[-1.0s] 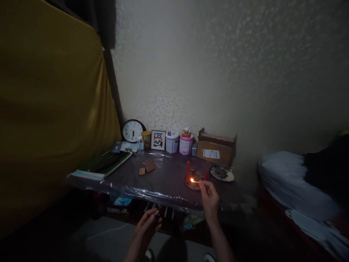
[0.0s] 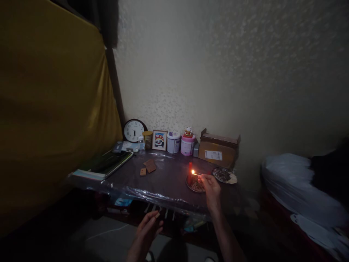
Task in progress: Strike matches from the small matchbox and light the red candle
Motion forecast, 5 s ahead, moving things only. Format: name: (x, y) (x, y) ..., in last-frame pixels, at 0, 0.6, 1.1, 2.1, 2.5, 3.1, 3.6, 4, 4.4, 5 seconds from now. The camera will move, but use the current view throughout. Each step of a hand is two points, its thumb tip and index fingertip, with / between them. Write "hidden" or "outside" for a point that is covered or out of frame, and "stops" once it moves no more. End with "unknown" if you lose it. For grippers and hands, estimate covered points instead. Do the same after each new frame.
wooden matchstick: (196, 175) (198, 170) (198, 165) (194, 162) stops
right hand: (202, 176)/(202, 177) (202, 173)/(203, 173) (203, 167)/(203, 168) (198, 163)/(198, 164) stops

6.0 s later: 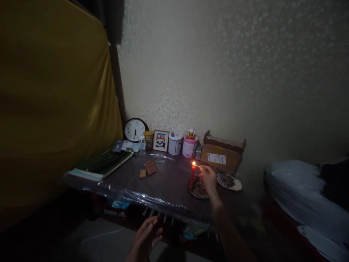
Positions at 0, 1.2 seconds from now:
wooden matchstick: (197, 166) (208, 158)
right hand: (201, 167)/(200, 168) (216, 159)/(212, 162)

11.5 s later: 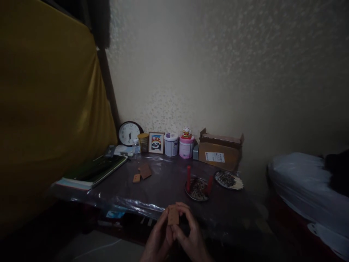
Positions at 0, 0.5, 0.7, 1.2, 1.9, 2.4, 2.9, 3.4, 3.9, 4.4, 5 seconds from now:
right hand: (176, 224)/(175, 209) (175, 225)/(176, 207) (175, 225)/(175, 207) (175, 224)/(175, 206) (174, 223)/(175, 205) (175, 223)/(176, 204) (177, 222)/(176, 204) (175, 224)/(175, 211) (176, 228)/(176, 210) (175, 235)/(177, 210) (175, 237)/(178, 209)

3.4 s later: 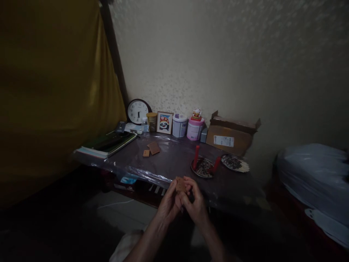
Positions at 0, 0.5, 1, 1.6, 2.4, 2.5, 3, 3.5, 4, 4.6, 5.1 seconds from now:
left hand: (178, 181)/(184, 180) (178, 182)/(184, 183) (179, 184)/(185, 183) (179, 184)/(185, 184) (181, 185)/(176, 183) (181, 186)/(177, 183) (181, 186)/(177, 184) (180, 184)/(177, 183) (179, 183)/(176, 182) (183, 188)/(179, 185) (183, 190)/(180, 186)
right hand: (183, 192)/(183, 183) (183, 196)/(184, 182) (183, 201)/(186, 182) (183, 202)/(186, 182) (187, 193)/(190, 184) (188, 192)/(190, 183) (189, 191)/(191, 183) (190, 191)/(191, 186) (191, 192)/(190, 186) (192, 190)/(193, 192) (192, 190)/(194, 193)

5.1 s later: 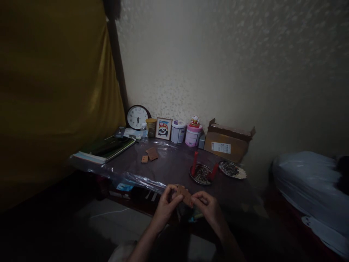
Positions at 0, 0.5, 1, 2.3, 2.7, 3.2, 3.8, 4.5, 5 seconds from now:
left hand: (182, 196)/(178, 192) (181, 195)/(178, 191) (181, 196)/(178, 192) (182, 196)/(178, 192) (183, 197)/(180, 194) (183, 197)/(180, 194) (178, 192)/(176, 190) (176, 189)/(174, 188) (174, 188)/(176, 183)
right hand: (191, 196)/(192, 200) (193, 198)/(191, 202) (193, 198)/(191, 203) (193, 198)/(192, 203) (195, 200)/(193, 204) (195, 201)/(193, 205) (196, 200)/(191, 200) (200, 199)/(200, 202) (190, 199)/(190, 200)

